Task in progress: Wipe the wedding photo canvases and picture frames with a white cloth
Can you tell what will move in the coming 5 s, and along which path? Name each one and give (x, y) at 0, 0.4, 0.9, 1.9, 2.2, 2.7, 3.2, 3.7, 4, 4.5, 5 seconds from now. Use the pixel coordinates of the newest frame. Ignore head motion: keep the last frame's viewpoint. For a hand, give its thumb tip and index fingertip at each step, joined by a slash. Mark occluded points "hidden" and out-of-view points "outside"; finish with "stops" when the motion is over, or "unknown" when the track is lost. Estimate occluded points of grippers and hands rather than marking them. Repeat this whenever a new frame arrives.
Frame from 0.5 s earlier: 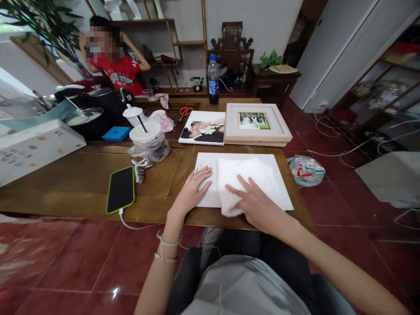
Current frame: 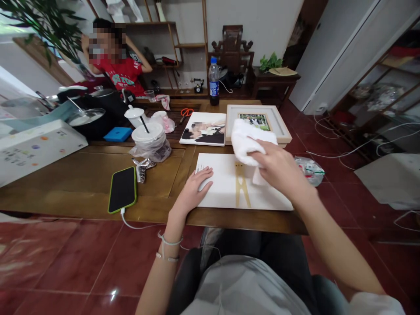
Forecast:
white cloth: (251, 143) (235, 165) (236, 178) (237, 176) (233, 164) (237, 211) (230, 142) (245, 154) (273, 178) (294, 173) (276, 189)
left hand: (212, 183)/(216, 175) (212, 183)/(215, 175) (212, 183)/(216, 175) (209, 181)/(215, 172) (206, 180)/(211, 163) (209, 181)/(216, 175) stops
right hand: (263, 165)/(245, 159) (233, 188)/(228, 189) (248, 197)/(231, 194) (252, 195)/(233, 195) (227, 182)/(216, 179) (264, 224)/(245, 229) (237, 166)/(225, 165) (255, 170)/(240, 166) (287, 202)/(265, 197) (309, 187)/(290, 181) (287, 217)/(265, 216)

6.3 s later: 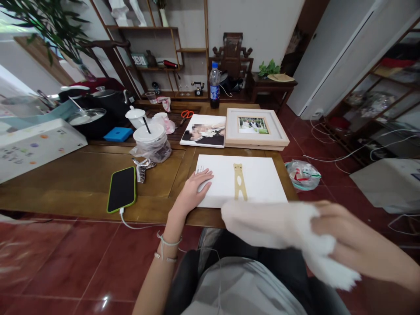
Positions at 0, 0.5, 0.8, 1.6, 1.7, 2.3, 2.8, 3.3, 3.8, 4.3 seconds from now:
white cloth: (285, 227) (241, 168) (241, 189) (232, 152) (231, 161) (234, 202) (267, 141) (228, 165) (265, 190) (218, 159)
left hand: (211, 184)/(216, 178) (210, 183)/(215, 177) (210, 184)/(215, 178) (210, 183)/(215, 178) (210, 183)/(215, 178) (208, 186)/(215, 177) (210, 183)/(215, 178) (203, 176)/(208, 167) (211, 184)/(216, 177) (211, 185)/(216, 178)
right hand: (313, 227)/(303, 243) (242, 185)/(230, 187) (241, 217)/(228, 217) (246, 168)/(232, 169) (238, 175)/(225, 175) (240, 231)/(227, 231) (277, 171)/(275, 176) (224, 185)/(213, 185) (293, 195)/(281, 205) (229, 173)/(215, 173)

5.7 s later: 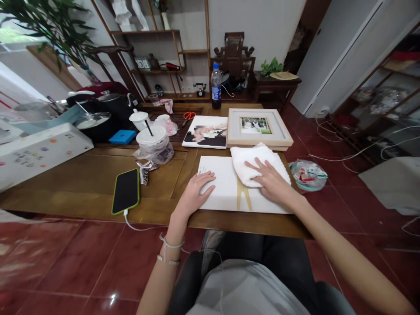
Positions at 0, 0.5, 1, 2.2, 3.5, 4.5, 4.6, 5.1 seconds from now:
white cloth: (256, 164) (264, 208) (258, 159) (246, 168) (275, 204) (264, 179) (270, 193) (260, 171)
right hand: (267, 184)/(251, 181) (289, 243)/(259, 243) (260, 176)/(245, 166) (237, 189)/(225, 181) (300, 240)/(277, 237) (275, 203)/(256, 195) (287, 225)/(261, 216) (269, 186)/(252, 176)

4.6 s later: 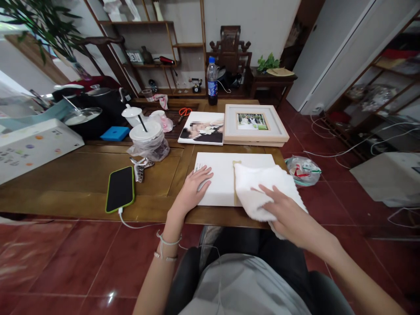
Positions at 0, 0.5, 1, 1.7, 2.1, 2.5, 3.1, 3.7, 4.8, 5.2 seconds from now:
white cloth: (266, 188) (256, 166) (243, 176) (241, 162) (241, 156) (240, 184) (233, 163) (232, 157) (279, 176) (264, 181)
left hand: (209, 182)/(215, 177) (209, 182)/(215, 176) (209, 182)/(215, 176) (209, 182)/(215, 176) (209, 182)/(215, 176) (209, 182)/(215, 176) (209, 182)/(215, 175) (209, 182)/(215, 175) (198, 175)/(197, 165) (194, 173)/(195, 168)
right hand: (282, 218)/(257, 210) (265, 181)/(248, 171) (252, 202)/(231, 199) (255, 182)/(238, 178) (240, 173)/(225, 166) (244, 211)/(229, 211) (241, 172)/(226, 169) (244, 171)/(230, 168) (291, 207)/(276, 200) (263, 207)/(245, 203)

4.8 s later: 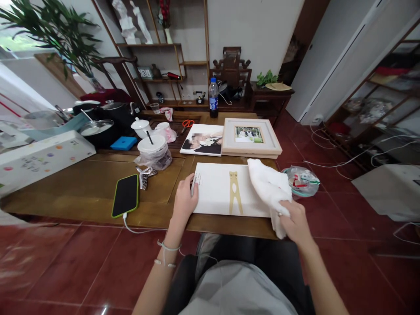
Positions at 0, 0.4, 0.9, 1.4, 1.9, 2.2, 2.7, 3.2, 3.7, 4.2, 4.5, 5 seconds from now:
white cloth: (270, 187) (258, 191) (257, 190) (254, 188) (249, 187) (249, 189) (251, 183) (251, 180) (246, 184) (289, 212) (288, 212) (274, 221)
dark wedding photo canvas with white back: (235, 189) (235, 189) (235, 189) (235, 189) (235, 189) (235, 189) (229, 183) (228, 181) (225, 190) (281, 159) (263, 170) (229, 196)
left hand: (196, 184)/(196, 174) (193, 183)/(194, 178) (195, 182)/(196, 179) (194, 182)/(195, 179) (191, 179)/(195, 181) (196, 192)/(193, 187) (191, 187)/(188, 182) (197, 194)/(184, 183) (193, 204)/(185, 188) (206, 214)/(207, 197) (217, 217)/(217, 208) (205, 215)/(204, 204)
right hand: (281, 217)/(267, 210) (255, 216)/(239, 211) (251, 220)/(241, 219) (239, 217)/(241, 217) (241, 214)/(237, 212) (241, 216)/(234, 212) (244, 204)/(237, 203) (244, 204)/(236, 200) (241, 206)/(234, 197) (271, 190)/(286, 202) (278, 177)/(284, 170) (260, 188)/(257, 187)

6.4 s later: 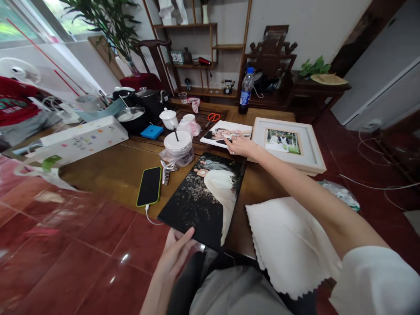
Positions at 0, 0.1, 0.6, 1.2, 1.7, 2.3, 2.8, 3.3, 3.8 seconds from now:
dark wedding photo canvas with white back: (207, 194) (207, 191) (215, 169) (218, 158) (213, 157) (215, 158) (215, 157) (223, 157) (225, 155)
left hand: (193, 228)/(187, 222) (196, 223)/(189, 217) (211, 197)/(198, 188) (218, 175)/(206, 175) (224, 162)/(214, 161) (218, 152)/(216, 154) (220, 150)/(218, 152) (220, 148)/(217, 150) (223, 147)/(220, 148)
right hand: (230, 150)/(225, 139) (230, 146)/(225, 137) (233, 135)/(224, 128) (233, 136)/(225, 130) (225, 154)/(220, 144) (227, 159)/(223, 147) (228, 158)/(223, 146) (269, 141)/(264, 130) (292, 168)/(288, 158)

